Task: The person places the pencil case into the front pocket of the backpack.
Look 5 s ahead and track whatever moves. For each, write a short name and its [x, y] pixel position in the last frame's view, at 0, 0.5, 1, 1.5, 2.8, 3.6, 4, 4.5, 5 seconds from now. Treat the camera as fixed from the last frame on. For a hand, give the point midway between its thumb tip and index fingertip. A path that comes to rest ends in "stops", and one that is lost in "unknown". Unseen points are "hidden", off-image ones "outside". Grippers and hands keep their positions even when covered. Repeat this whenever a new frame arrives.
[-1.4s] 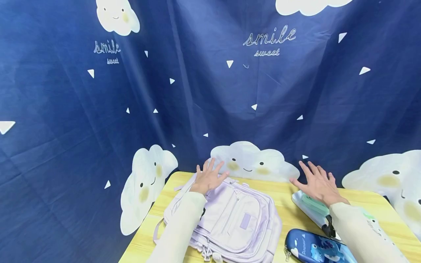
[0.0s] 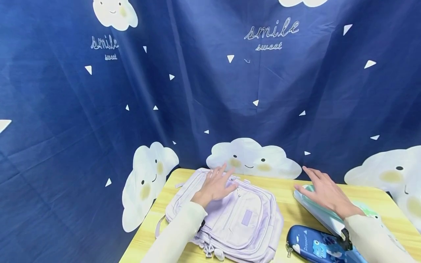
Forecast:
left hand: [234, 177] [240, 184] [244, 193] [247, 201] [252, 220] [254, 228] stops
right hand: [299, 178] [306, 183] [312, 187] [319, 189] [337, 198] [343, 202] stops

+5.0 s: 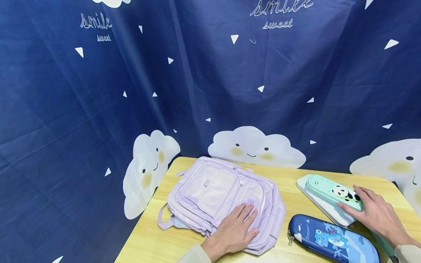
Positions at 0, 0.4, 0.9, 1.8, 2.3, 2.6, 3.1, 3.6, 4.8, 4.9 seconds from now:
left hand: [257, 221] [256, 220] [255, 217] [250, 206] [248, 203] [247, 203] [239, 192] [229, 182] stops

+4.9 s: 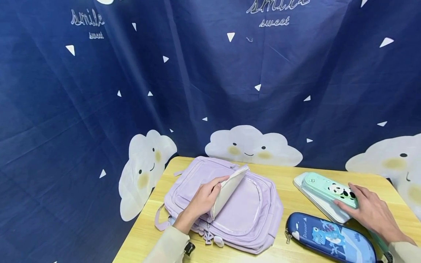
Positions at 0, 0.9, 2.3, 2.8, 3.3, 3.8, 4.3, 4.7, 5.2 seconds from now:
mint green panda pencil case: [334, 192] [334, 192] [332, 192] [319, 194] [302, 197] [286, 202] [272, 207] [264, 211] [254, 212]
right hand: [345, 193] [345, 193] [344, 197] [329, 198] [311, 202] [295, 206] [281, 212] [271, 214] [261, 215]

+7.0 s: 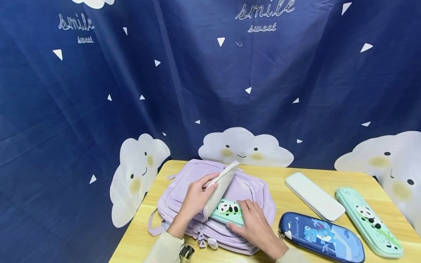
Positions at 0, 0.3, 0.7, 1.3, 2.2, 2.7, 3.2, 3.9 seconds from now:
right hand: [232, 214] [232, 214] [237, 216] [244, 218] [245, 218] [240, 218] [237, 217] [233, 216]

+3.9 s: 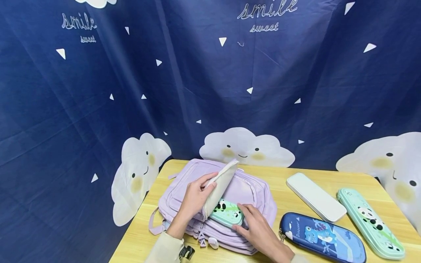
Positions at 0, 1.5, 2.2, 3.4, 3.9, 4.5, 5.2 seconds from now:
right hand: [234, 215] [224, 213] [221, 211] [241, 214] [254, 217] [269, 219] [291, 225]

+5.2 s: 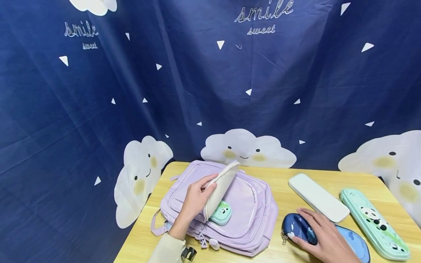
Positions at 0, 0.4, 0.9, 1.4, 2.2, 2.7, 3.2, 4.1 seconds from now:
right hand: [293, 226] [303, 230] [316, 232] [327, 232] [331, 238] [329, 241] [331, 241] [330, 237]

